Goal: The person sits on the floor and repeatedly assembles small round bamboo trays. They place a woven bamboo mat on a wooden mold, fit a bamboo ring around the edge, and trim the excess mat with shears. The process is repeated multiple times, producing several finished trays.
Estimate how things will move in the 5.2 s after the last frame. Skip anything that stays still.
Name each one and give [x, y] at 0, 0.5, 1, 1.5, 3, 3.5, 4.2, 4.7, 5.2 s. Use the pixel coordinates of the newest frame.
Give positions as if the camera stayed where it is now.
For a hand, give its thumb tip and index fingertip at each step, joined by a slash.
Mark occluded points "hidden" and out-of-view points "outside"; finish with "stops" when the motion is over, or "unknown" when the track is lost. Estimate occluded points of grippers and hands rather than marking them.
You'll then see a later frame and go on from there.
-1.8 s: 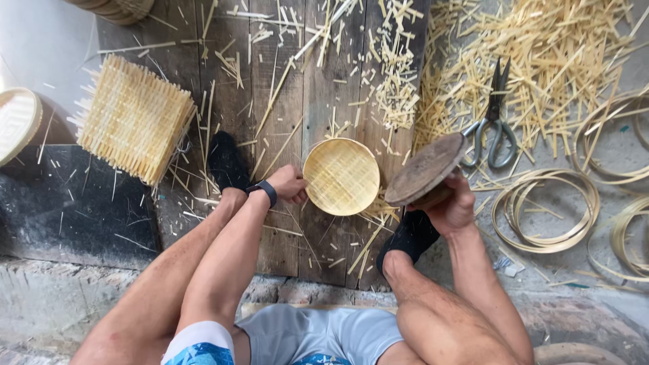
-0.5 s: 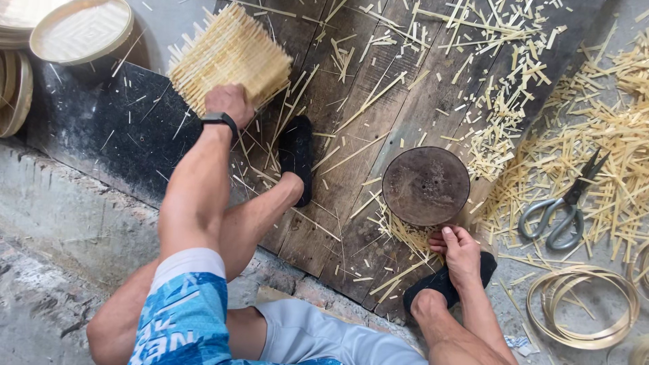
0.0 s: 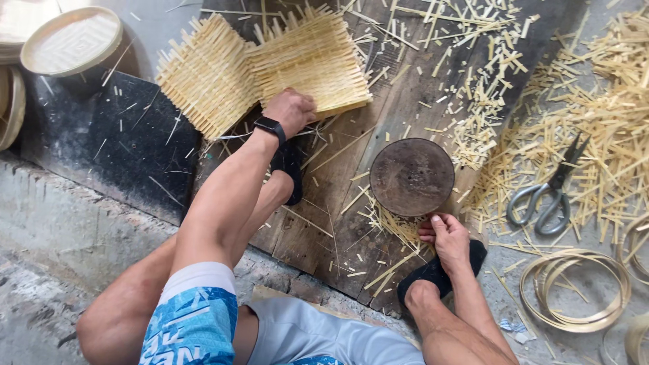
woven bamboo mat: [307, 63] [411, 124] [406, 175] [418, 165] stops
stack of woven bamboo mats: [309, 67] [305, 83] stops
thin bamboo ring: hidden hidden hidden hidden [444, 321] [448, 252] [428, 219] [412, 184] [414, 171]
left hand: [314, 116]/[306, 115] [373, 167]/[384, 166] [366, 168]/[357, 159] [374, 152]/[358, 135] [457, 206]/[445, 244] [435, 178]/[440, 212] [397, 147]/[384, 170] [361, 120]/[358, 145] [377, 152]/[372, 150]
right hand: [434, 216]/[429, 217] [479, 208]/[451, 204] [437, 193]/[441, 190] [584, 252]/[588, 251] [447, 262]/[460, 251] [447, 209]/[468, 198] [509, 199]/[480, 223] [487, 199]/[463, 216] [454, 182]/[461, 174]

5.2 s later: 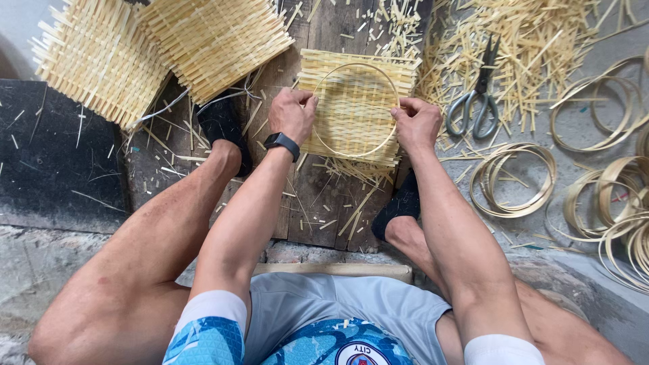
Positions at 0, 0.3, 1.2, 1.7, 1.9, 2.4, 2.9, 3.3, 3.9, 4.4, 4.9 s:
woven bamboo mat: [355, 107] [355, 107] [355, 107] [361, 92] [368, 96] [359, 111] [356, 111] [356, 102] [346, 118] [349, 114] [344, 131]
thin bamboo ring: [356, 109] [357, 108] [363, 105] [352, 106] [359, 108] [353, 114] [349, 114] [350, 110] [346, 118] [349, 112] [344, 129]
left hand: [315, 98]/[310, 98] [317, 99]/[310, 92] [319, 97]/[316, 97] [337, 71]/[333, 59] [350, 67]/[349, 62] [353, 70]/[353, 64] [349, 69]/[347, 66] [345, 66]/[343, 66] [346, 70]/[347, 71] [330, 70]/[325, 54] [311, 99]/[308, 103]
right hand: [396, 110]/[400, 101] [397, 109]/[401, 99] [399, 108]/[404, 101] [324, 159]/[330, 91] [319, 152]/[325, 103] [341, 160]/[345, 161] [335, 160]/[344, 175] [315, 147]/[319, 109] [360, 70]/[360, 82] [335, 55]/[339, 64] [329, 71]/[342, 76]

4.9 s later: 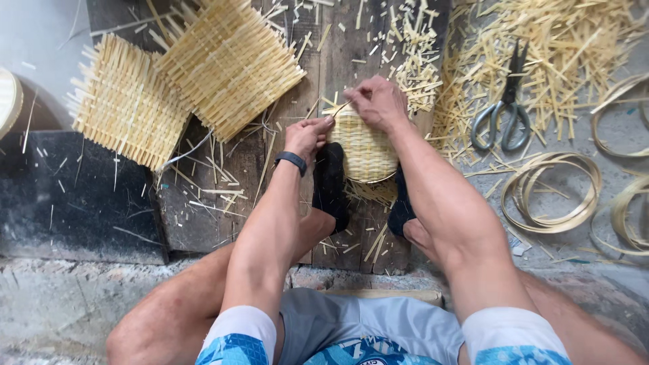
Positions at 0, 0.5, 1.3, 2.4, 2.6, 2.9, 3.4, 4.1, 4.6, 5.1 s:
round dark wooden mold: hidden hidden [388, 135] [400, 120] [398, 121] [399, 123] [398, 125] [400, 124] [395, 131] [393, 131]
woven bamboo mat: [365, 144] [384, 90] [388, 137] [399, 122] [397, 123] [399, 125] [397, 127] [399, 126] [394, 132] [393, 133]
thin bamboo ring: [365, 142] [384, 92] [388, 137] [399, 122] [397, 123] [399, 125] [397, 127] [399, 126] [394, 132] [393, 133]
large metal shears: [507, 103] [507, 103] [507, 103] [477, 139] [456, 124] [462, 125] [459, 124] [450, 110] [448, 121] [458, 113]
left hand: [329, 116]/[327, 119] [373, 115]/[368, 82] [335, 148]/[336, 145] [416, 149]/[402, 105] [416, 149]/[401, 106] [413, 156]/[406, 109] [396, 160]/[414, 114] [405, 154]/[398, 102] [391, 162]/[409, 110] [395, 162]/[398, 107]
right hand: [345, 89]/[358, 92] [594, 115]/[600, 115] [372, 172]/[366, 129] [466, 155]/[488, 151] [444, 146]/[474, 133] [465, 137]/[481, 133] [467, 133]/[479, 133] [449, 127]/[471, 120] [457, 133]/[470, 127] [451, 133]/[478, 119]

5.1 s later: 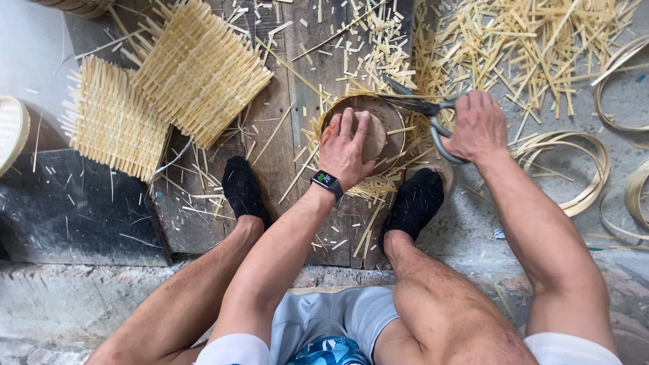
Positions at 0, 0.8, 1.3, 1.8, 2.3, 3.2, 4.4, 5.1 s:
large metal shears: [432, 109] [417, 114] [413, 111] [413, 111] [416, 122] [412, 110] [493, 83] [494, 85]
left hand: [369, 165]/[365, 109] [351, 158]/[378, 119] [373, 161]/[349, 110] [377, 159]/[349, 109] [380, 157]/[354, 107] [358, 170]/[378, 118] [363, 122]/[344, 102] [376, 101]/[376, 97]
right hand: [434, 128]/[464, 111] [425, 128]/[447, 117] [423, 127]/[443, 115] [425, 125]/[446, 116] [418, 138]/[446, 125] [431, 128]/[446, 108] [462, 118]/[486, 101] [401, 138]/[403, 135]

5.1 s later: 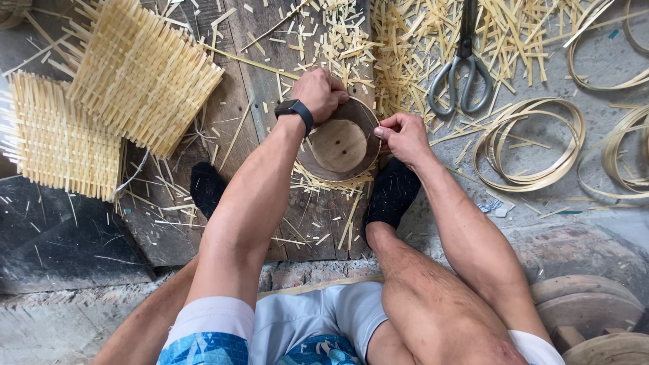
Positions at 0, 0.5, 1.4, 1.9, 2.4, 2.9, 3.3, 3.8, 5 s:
round dark wooden mold: [339, 139] [342, 137] [343, 124] [358, 124] [400, 134] [383, 142] [330, 123] [323, 123] hidden
woven bamboo mat: [339, 140] [342, 139] [343, 125] [349, 117] [324, 157] hidden hidden hidden hidden
thin bamboo ring: [339, 140] [342, 139] [343, 125] [351, 119] [324, 157] hidden hidden hidden hidden
woven bamboo mat: [144, 75] [144, 75] [144, 75] [144, 75] [144, 75] [144, 75] [144, 75] [145, 83] [310, 130]
left hand: [344, 95]/[344, 90] [303, 135]/[303, 132] [329, 159]/[331, 162] [329, 150]/[329, 126] [287, 151]/[282, 157] [347, 133]/[340, 143] [286, 120]/[278, 111] [193, 125]/[169, 99] [282, 137]/[276, 129]
right hand: [376, 130]/[378, 126] [382, 141]/[385, 136] [375, 144]/[372, 145] [350, 154]/[381, 118] [414, 149]/[399, 123] [408, 152]/[378, 133] [361, 143]/[358, 139] [354, 151]/[352, 146] [361, 129]/[366, 126]

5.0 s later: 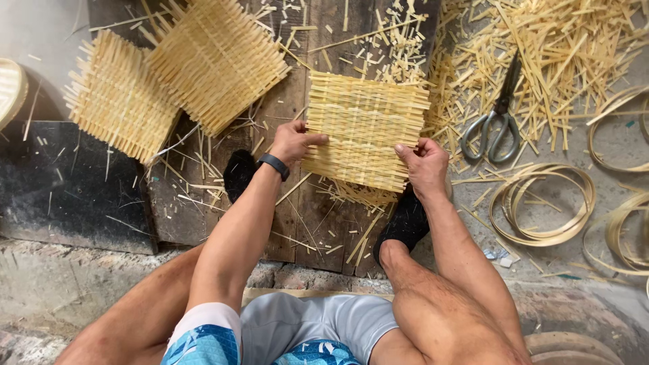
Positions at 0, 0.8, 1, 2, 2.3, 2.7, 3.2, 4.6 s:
thin bamboo ring: hidden [543, 200] [550, 203] [493, 147] [434, 238] [367, 242] [368, 200] [361, 122]
left hand: [324, 137]/[318, 130] [277, 109]/[266, 100] [283, 100]/[272, 89] [491, 237]/[508, 206] [387, 181]/[400, 186] [332, 135]/[367, 177] [317, 136]/[336, 160] [311, 108]/[313, 109]
right hand: [398, 146]/[404, 145] [582, 203]/[596, 200] [600, 206]/[605, 204] [538, 201]/[525, 203] [426, 218]/[455, 204] [340, 213]/[345, 203] [354, 164]/[380, 147] [405, 123]/[409, 117]

